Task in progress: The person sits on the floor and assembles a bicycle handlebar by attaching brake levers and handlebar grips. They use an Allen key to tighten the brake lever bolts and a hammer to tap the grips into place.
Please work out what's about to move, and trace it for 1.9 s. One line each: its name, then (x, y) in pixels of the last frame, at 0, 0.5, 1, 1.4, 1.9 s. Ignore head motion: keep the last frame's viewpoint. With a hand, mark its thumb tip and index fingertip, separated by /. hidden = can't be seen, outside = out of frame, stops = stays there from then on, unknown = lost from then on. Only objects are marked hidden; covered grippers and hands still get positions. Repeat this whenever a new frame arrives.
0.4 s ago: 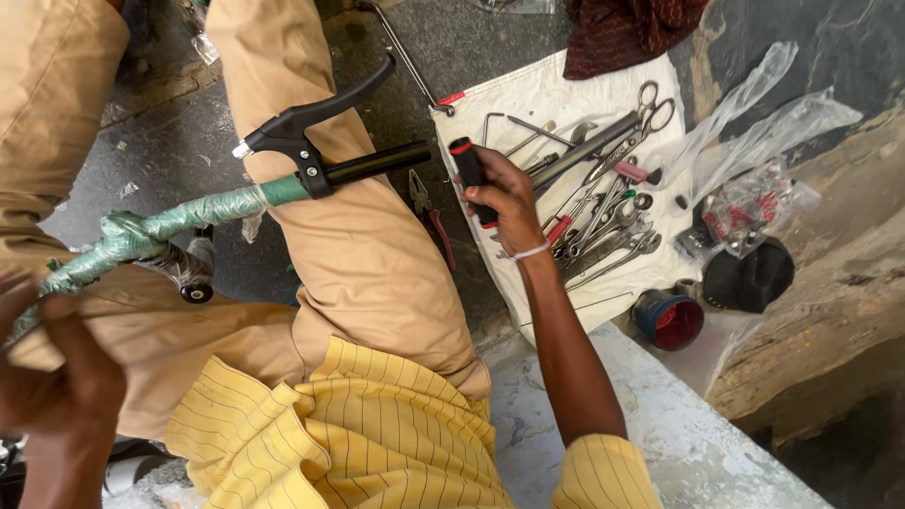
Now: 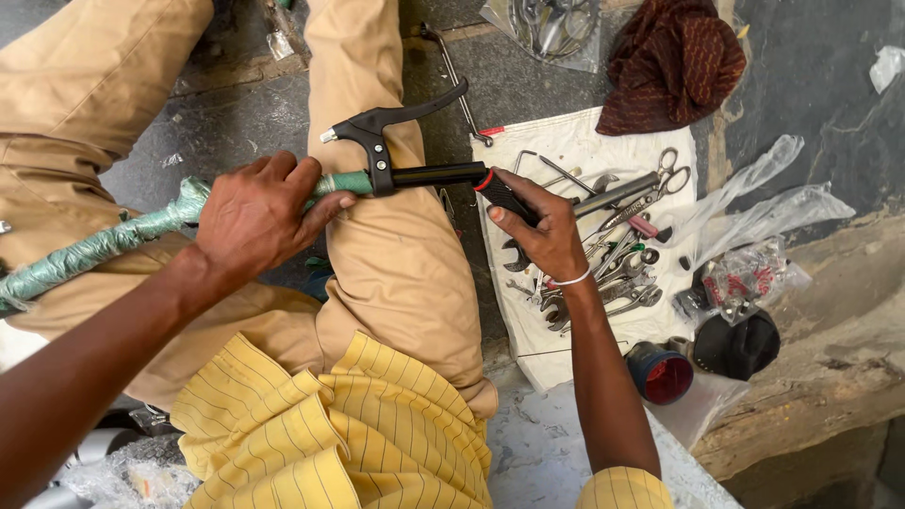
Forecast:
green-wrapped bicycle handlebar with brake levers: (198, 208) (200, 203) (212, 195) (205, 218) (206, 220)
black handlebar grip with red rings: (509, 199) (519, 178) (524, 166) (511, 186) (519, 190)
left hand: (350, 203)/(303, 190) (350, 207)/(310, 188) (364, 209)/(324, 191) (359, 215)/(316, 201) (360, 215)/(318, 202)
right hand: (492, 213)/(497, 175) (507, 175)/(490, 177) (509, 172)/(492, 172) (497, 178)/(484, 188) (488, 214)/(513, 194)

